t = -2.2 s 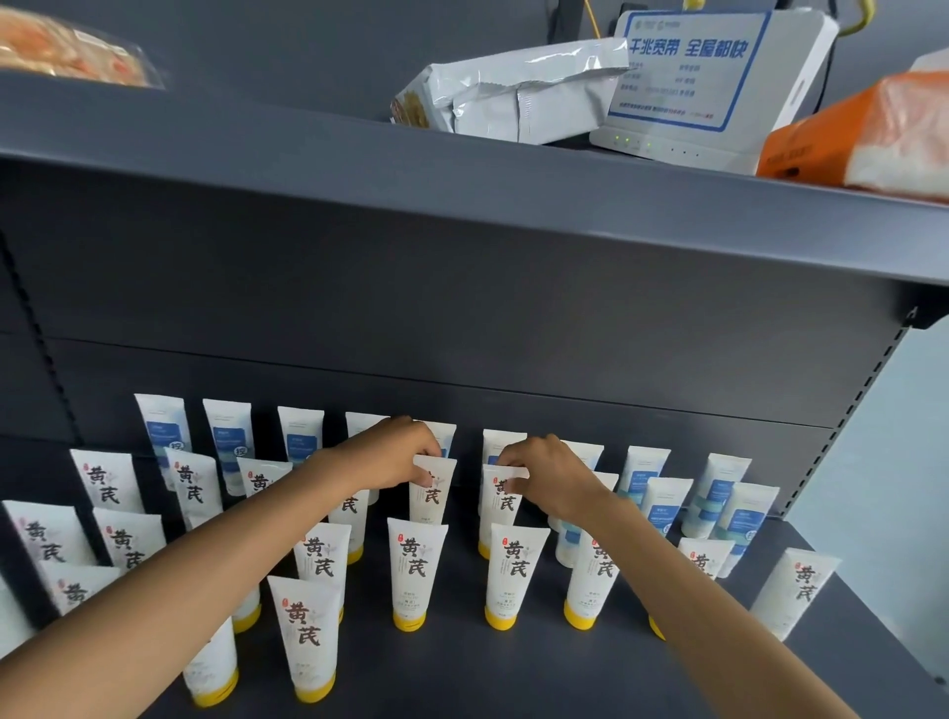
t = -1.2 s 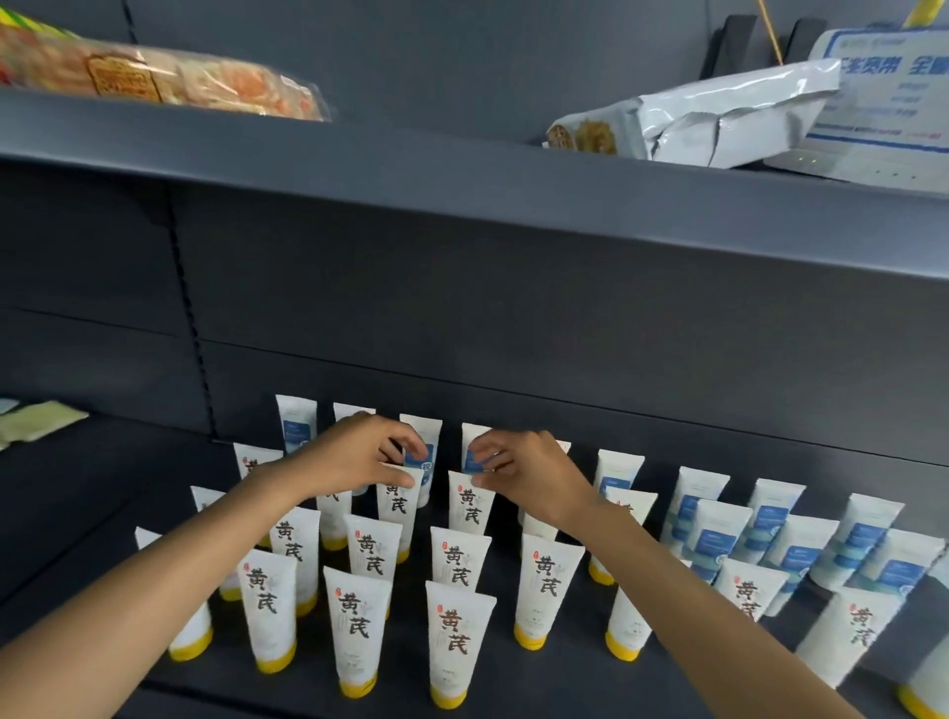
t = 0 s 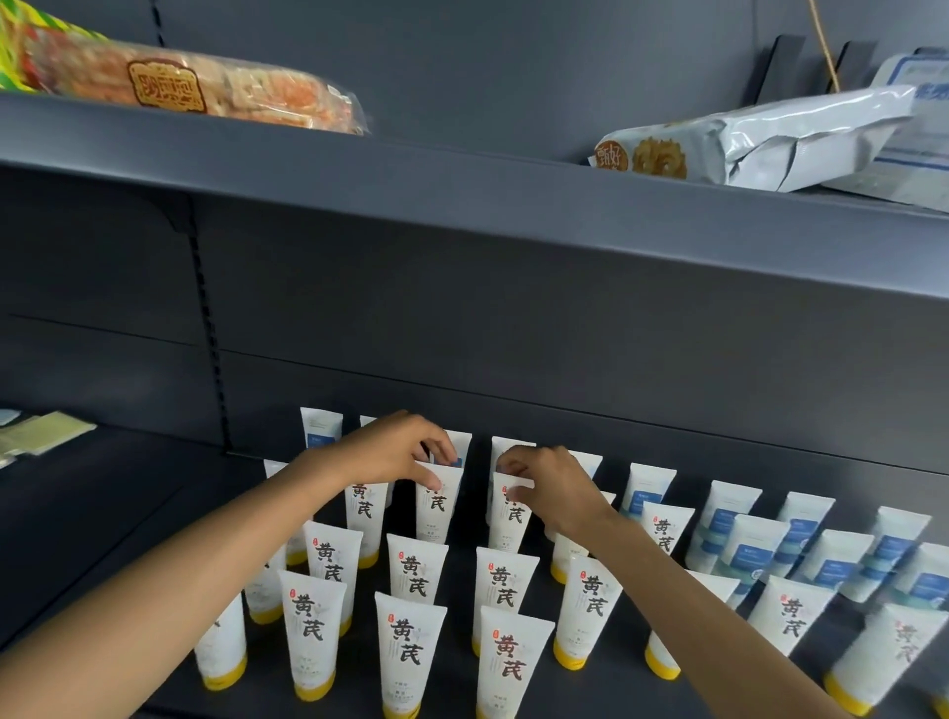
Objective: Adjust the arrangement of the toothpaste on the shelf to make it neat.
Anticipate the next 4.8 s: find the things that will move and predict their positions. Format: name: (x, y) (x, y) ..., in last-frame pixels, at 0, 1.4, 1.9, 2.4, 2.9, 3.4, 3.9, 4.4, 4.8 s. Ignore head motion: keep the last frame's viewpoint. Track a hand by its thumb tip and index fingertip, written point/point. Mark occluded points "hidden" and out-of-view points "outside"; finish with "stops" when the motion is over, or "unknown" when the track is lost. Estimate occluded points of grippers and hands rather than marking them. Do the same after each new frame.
white tube with yellow cap: (279, 477) (304, 484) (306, 475) stops
white tube with yellow cap: (365, 516) (374, 491) (379, 479) stops
white tube with yellow cap: (264, 578) (264, 578) (264, 578) (264, 578) (264, 578) (253, 559) (278, 529) (281, 514) (281, 514)
white tube with yellow cap: (332, 565) (332, 565) (332, 565) (332, 565) (332, 565) (333, 550) (346, 535) (352, 547) (352, 547)
left hand: (442, 489)/(456, 464) (306, 470)/(314, 454) (291, 459)/(308, 410) (279, 479)/(295, 429) (279, 507)/(299, 471) (263, 545)/(275, 528) (282, 510)/(296, 486) (327, 487)/(346, 461) (428, 575)/(444, 542)
right hand: (509, 490)/(499, 464) (377, 471)/(365, 455) (364, 459)/(352, 410) (354, 479)/(367, 427) (332, 518)/(352, 467) (323, 541)/(328, 514) (342, 512)/(341, 497) (384, 509)/(387, 479) (491, 579)/(498, 548)

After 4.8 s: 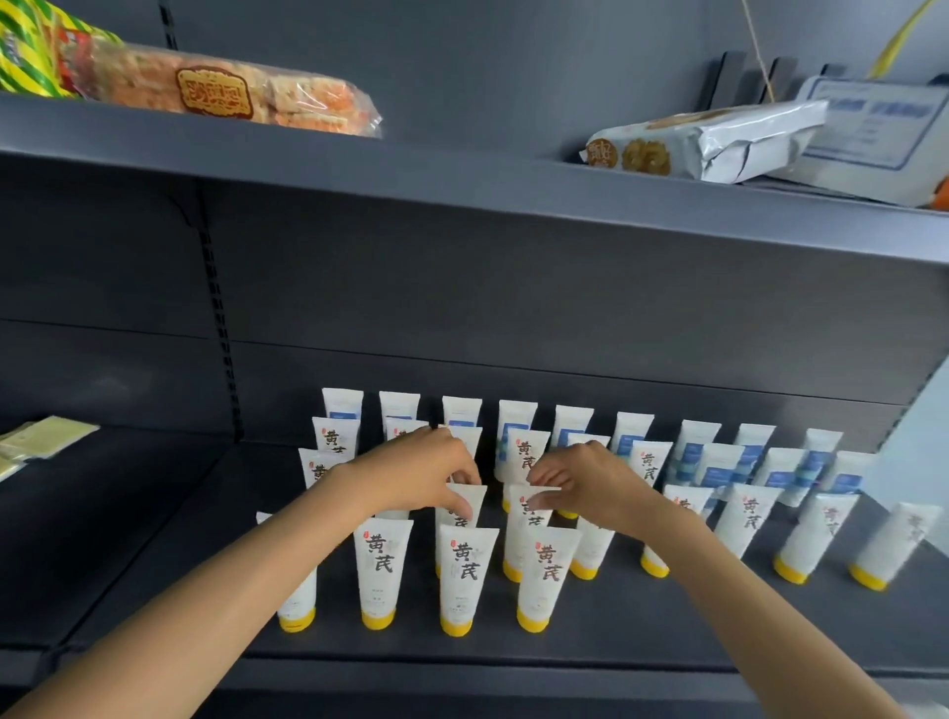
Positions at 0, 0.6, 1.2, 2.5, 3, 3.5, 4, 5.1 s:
white tube with yellow cap: (460, 511) (458, 497) stops
white tube with yellow cap: (592, 546) (592, 546) (592, 546) (605, 519) (596, 507) stops
white tube with yellow cap: (813, 537) (813, 537) (813, 537) (813, 537) (813, 537) (809, 538) (792, 531) (799, 531)
left hand: (476, 509)/(482, 483) (470, 476)/(480, 454) (509, 465)/(517, 440) (619, 495)/(617, 468) (781, 492)/(771, 464) (781, 503)/(781, 483) (766, 498)/(766, 476) (838, 500)/(831, 487)
right hand: (528, 505)/(528, 483) (539, 487)/(531, 469) (541, 478)/(533, 447) (681, 499)/(661, 465) (817, 494)/(805, 471) (826, 513)/(809, 486) (810, 505)/(795, 485) (909, 515)/(884, 497)

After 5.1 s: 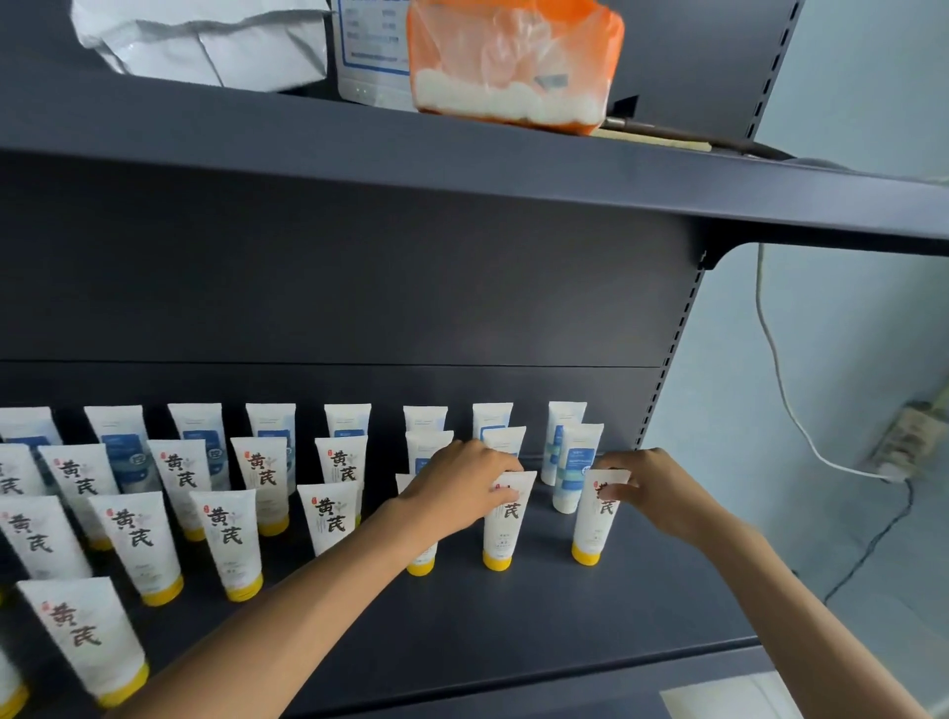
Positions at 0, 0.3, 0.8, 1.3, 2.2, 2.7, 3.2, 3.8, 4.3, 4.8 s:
white tube with yellow cap: outside outside outside outside outside (3, 643) outside stops
left hand: (517, 486)/(521, 470) (504, 459)/(514, 411) (396, 456)/(399, 403) (138, 490)/(151, 435) outside outside/(8, 553) outside outside outside outside
right hand: (604, 491)/(586, 473) (582, 471)/(573, 437) (475, 460)/(476, 411) (251, 503)/(262, 449) (49, 615)/(57, 572) (59, 589)/(58, 556) outside outside outside outside

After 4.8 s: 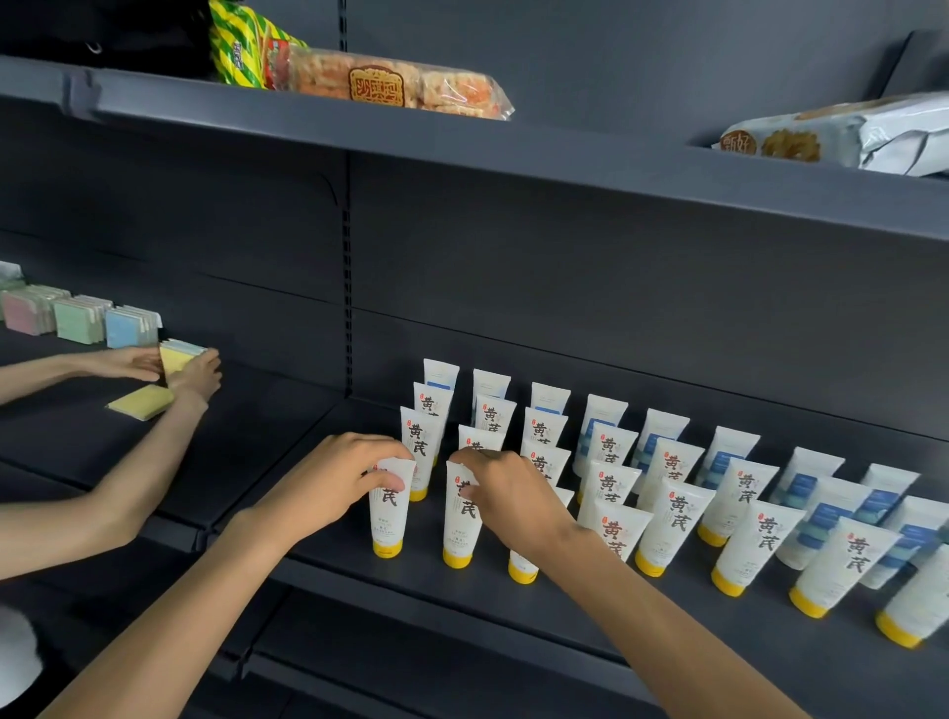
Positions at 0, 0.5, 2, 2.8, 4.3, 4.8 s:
right hand: (470, 483)/(455, 453) (469, 485)/(457, 455) (478, 441)/(480, 432) (485, 408)/(492, 397) (453, 471)/(451, 462) (456, 478)/(455, 463)

